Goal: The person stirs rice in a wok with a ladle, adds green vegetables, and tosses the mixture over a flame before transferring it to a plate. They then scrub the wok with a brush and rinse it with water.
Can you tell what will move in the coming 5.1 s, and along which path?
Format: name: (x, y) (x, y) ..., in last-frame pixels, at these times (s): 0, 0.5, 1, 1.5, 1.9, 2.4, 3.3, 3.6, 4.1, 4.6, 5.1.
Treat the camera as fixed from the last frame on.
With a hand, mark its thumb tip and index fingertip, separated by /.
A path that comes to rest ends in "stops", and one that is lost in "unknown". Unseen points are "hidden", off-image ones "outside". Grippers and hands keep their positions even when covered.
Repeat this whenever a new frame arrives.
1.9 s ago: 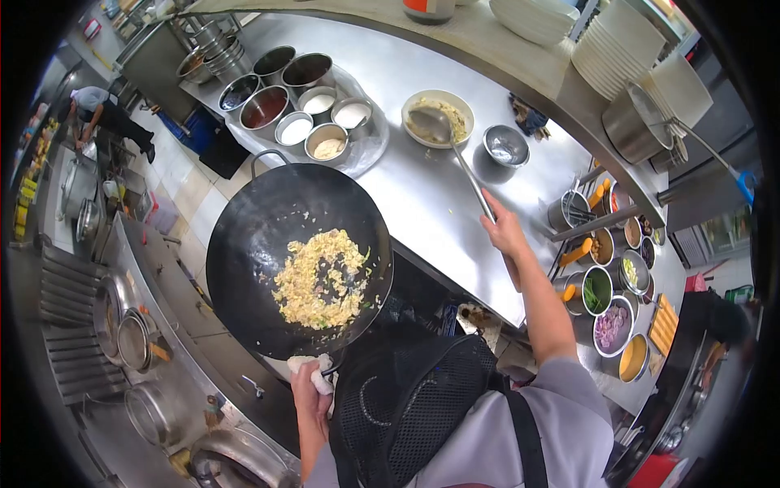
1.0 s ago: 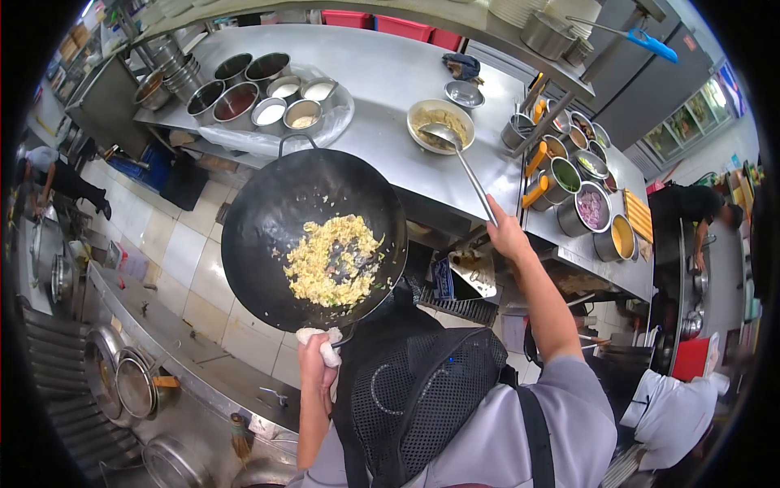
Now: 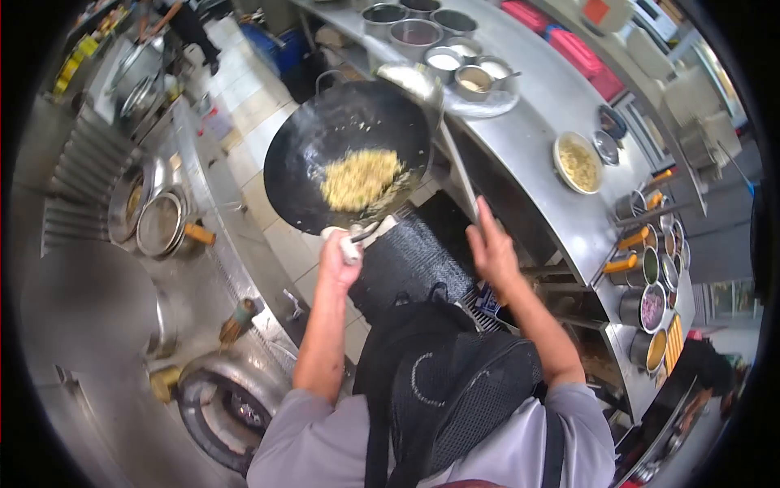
black wok: (349, 159) (351, 185) (365, 189) (370, 194) (373, 200) (386, 235) (402, 228) (413, 224) (400, 228) (380, 229) (386, 229)
long steel ladle with wooden handle: (451, 146) (438, 136) (425, 141) (396, 233) (424, 222) (445, 235) (476, 243) (565, 237) (589, 194) (588, 192) (579, 192)
white cloth: (345, 244) (371, 279) (382, 268) (381, 298) (383, 288) (392, 304) (391, 315) (394, 301) (392, 308) (389, 312) (393, 316)
left hand: (339, 273)/(339, 274) (365, 255)/(364, 251) (379, 254)/(381, 253) (384, 289)/(377, 276) (380, 284)/(380, 279) (386, 289)/(387, 289) (393, 306)/(391, 296) (400, 289)/(399, 287) (398, 297)/(395, 294) (392, 299)/(391, 298) (395, 302)/(396, 302)
right hand: (471, 231)/(480, 197) (477, 219)/(479, 187) (457, 209)/(461, 176) (438, 257)/(423, 243) (474, 254)/(460, 245) (484, 248)/(468, 242) (519, 268)/(501, 259) (588, 269)/(574, 258) (578, 228)/(592, 211) (576, 238)/(588, 217) (570, 244)/(582, 224)

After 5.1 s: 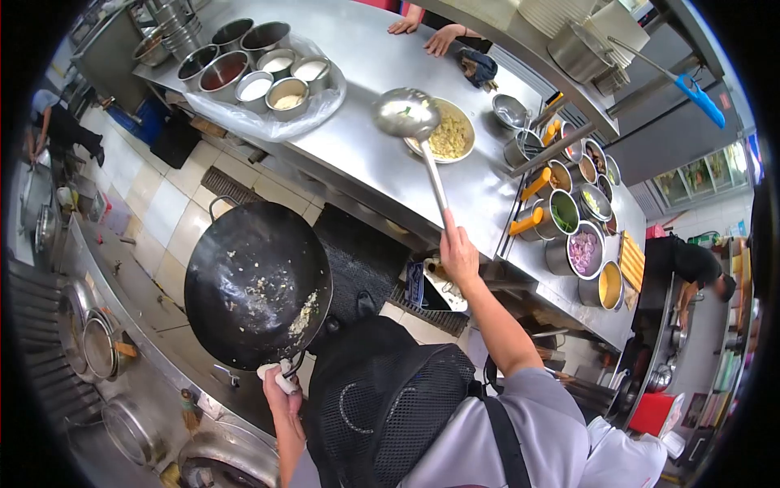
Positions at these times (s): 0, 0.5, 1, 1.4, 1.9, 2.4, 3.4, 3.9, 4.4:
black wok: (258, 285) (216, 316) (233, 455) (246, 468) stops
long steel ladle with wooden handle: (433, 171) (243, 303) (166, 430) (168, 451) (166, 454) (128, 396) (175, 453) (194, 432) (126, 392)
white cloth: (280, 377) (291, 379) (281, 437) (274, 435) (328, 415) (317, 418) stops
perforated steel skimmer: (323, 471) (323, 471) (323, 471) (323, 471) (323, 471) (324, 468) (247, 484) outside outside
left hand: (277, 363)/(279, 363) (280, 377)/(280, 372) (272, 440)/(272, 442) (266, 450)/(272, 442) (325, 413)/(329, 422) (345, 429)/(353, 451) (261, 460)/(265, 458) (265, 462)/(269, 481) (327, 444)/(336, 451)
right hand: (444, 234)/(447, 208) (307, 295)/(283, 290) (200, 400)/(182, 396) (173, 442)/(164, 444) (163, 449)/(163, 449) (137, 386)/(131, 384) (166, 431)/(170, 434) (189, 399)/(189, 417) (136, 372)/(126, 375)

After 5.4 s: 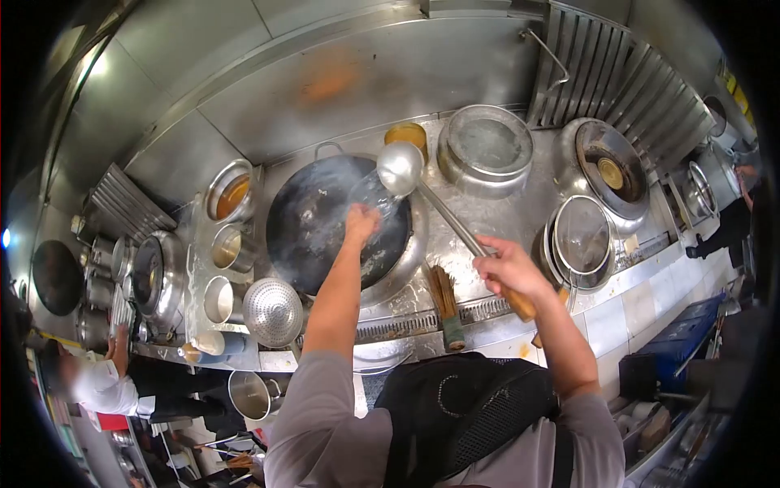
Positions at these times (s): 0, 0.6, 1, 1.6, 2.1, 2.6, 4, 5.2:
long steel ladle with wooden handle: (441, 210) (500, 174) (486, 170) (496, 161) (504, 169) (404, 239) (290, 298) (281, 287)
bamboo wok brush: (445, 306) (445, 306) (445, 306) (445, 306) (445, 306) (445, 306) (334, 234) (333, 194)
left hand: (370, 210)/(367, 208) (380, 211)/(374, 200) (482, 148)/(470, 149) (424, 223)/(420, 213) (355, 288)/(348, 296) (325, 359)/(307, 342) (276, 348)/(272, 336) (273, 339)/(266, 326)
right hand: (479, 260)/(474, 240) (502, 198)/(501, 202) (485, 233)/(482, 217) (492, 189)/(501, 173) (511, 178)/(509, 183) (433, 246)/(410, 249) (350, 257)/(350, 230) (352, 222)/(340, 197)

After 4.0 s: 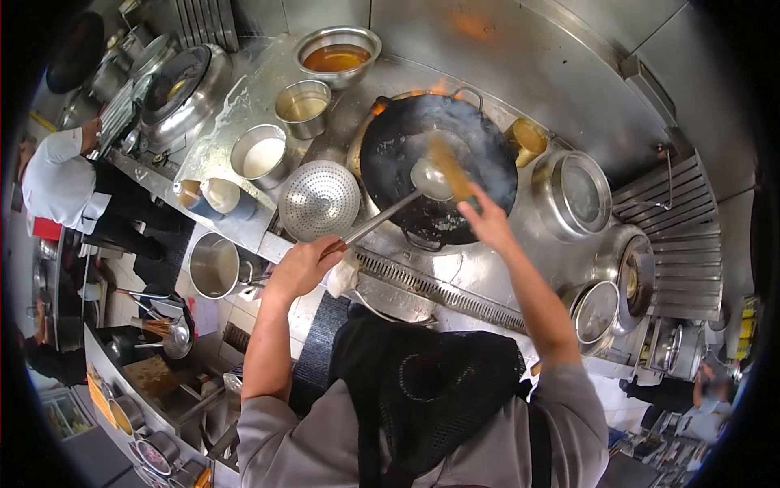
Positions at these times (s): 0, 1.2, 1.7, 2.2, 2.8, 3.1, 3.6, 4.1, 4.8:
long steel ladle with wooden handle: (392, 210) (384, 190) (384, 184) (392, 191) (406, 203) (417, 207) (458, 175) hidden hidden
bamboo wok brush: (453, 174) (471, 139) (443, 197) (473, 165) (440, 172) (497, 177) (483, 377) (394, 425) (315, 452)
left hand: (339, 253)/(337, 237) (334, 240)/(333, 220) (335, 234)/(339, 213) (339, 243)/(340, 223) (351, 252)/(369, 258) (354, 250)/(352, 234) (410, 259)/(416, 241) unknown
right hand: (464, 208)/(475, 184) (476, 177)/(482, 148) (449, 204)/(453, 194) (485, 191)/(493, 164) (464, 204)/(469, 176) (491, 215)/(513, 193) (453, 391)/(477, 392) unknown

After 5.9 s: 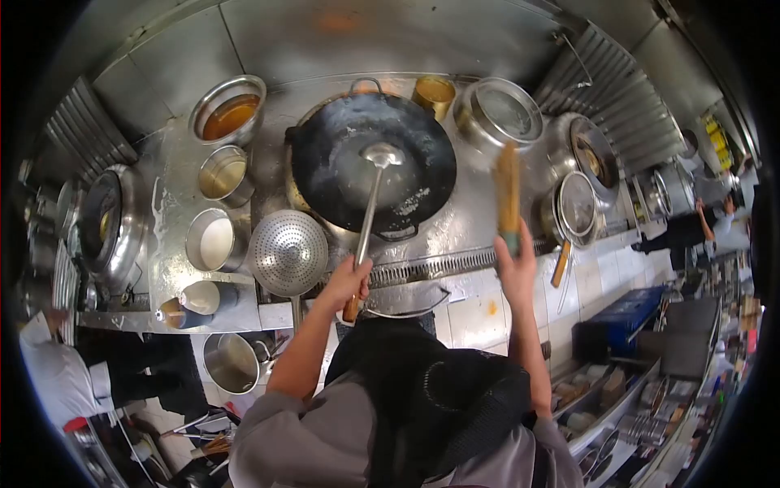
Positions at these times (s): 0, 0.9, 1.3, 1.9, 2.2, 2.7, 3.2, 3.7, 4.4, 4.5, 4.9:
long steel ladle with wooden handle: (370, 207) (409, 192) (383, 205) (351, 215) (350, 225) (380, 206) (372, 217) (380, 210) (398, 195) (404, 190) (403, 175)
bamboo wok brush: (508, 198) (403, 149) (399, 153) (386, 152) (397, 148) (427, 114) (406, 157) (389, 152) (451, 120) (459, 122) (489, 60)
left hand: (370, 259)/(366, 267) (386, 256)/(387, 262) (375, 266)/(371, 271) (355, 273)/(343, 273) (348, 278)/(333, 268) (367, 266)/(369, 269) (368, 260)/(370, 265) (369, 274)/(360, 258) (347, 279)/(337, 266) (337, 283)/(328, 270) (328, 279)/(319, 267)
right hand: (497, 240)/(517, 220) (433, 165)/(423, 138) (426, 159)/(414, 139) (425, 163)/(410, 139) (426, 159)/(415, 135) (436, 147)/(443, 120) (431, 169)/(430, 141) (416, 178)/(407, 150) (481, 116)/(472, 86) (498, 126)/(472, 101) (524, 107)/(531, 72)

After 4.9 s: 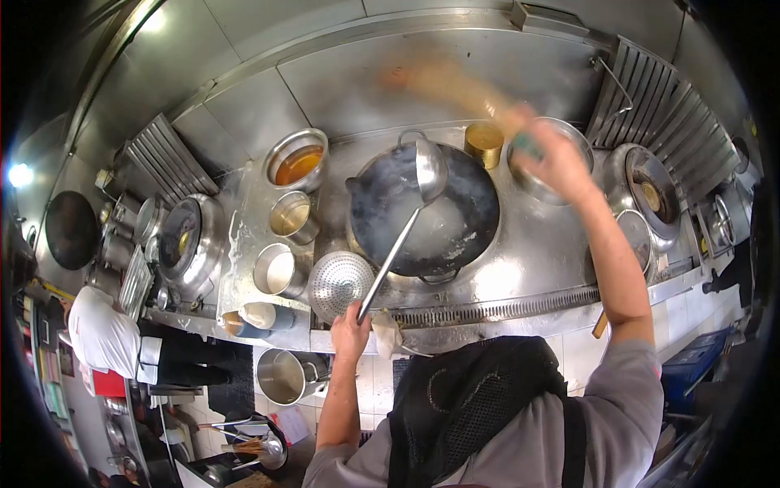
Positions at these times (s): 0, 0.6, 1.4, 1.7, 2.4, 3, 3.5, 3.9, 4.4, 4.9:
long steel ladle with wooden handle: (407, 226) (430, 234) (446, 195) (492, 216) (464, 263) stops
white cloth: (386, 333) (386, 333) (386, 333) (386, 333) (386, 333) (387, 324) (425, 298) (428, 287) (411, 281) (412, 282)
bamboo wok brush: (487, 107) (506, 184) (611, 91) (550, 211) (539, 240) (426, 213) (427, 188) (438, 255) (444, 251) (414, 253)
left hand: (366, 312)/(358, 301) (381, 317)/(374, 304) (413, 303)/(408, 296) (446, 309)/(439, 303) (501, 327)/(496, 313) (391, 324)/(379, 317) (411, 283)/(420, 280) (426, 274)/(422, 273) (409, 269)/(409, 268) (410, 271)/(410, 270)
right hand: (530, 149)/(530, 110) (541, 203)/(526, 167) (588, 146)/(609, 114) (564, 246)/(571, 217) (548, 270)/(558, 248) (439, 229)/(441, 208) (437, 201)/(439, 182) (463, 258)/(454, 239) (471, 251)/(457, 234) (446, 261)/(438, 242)

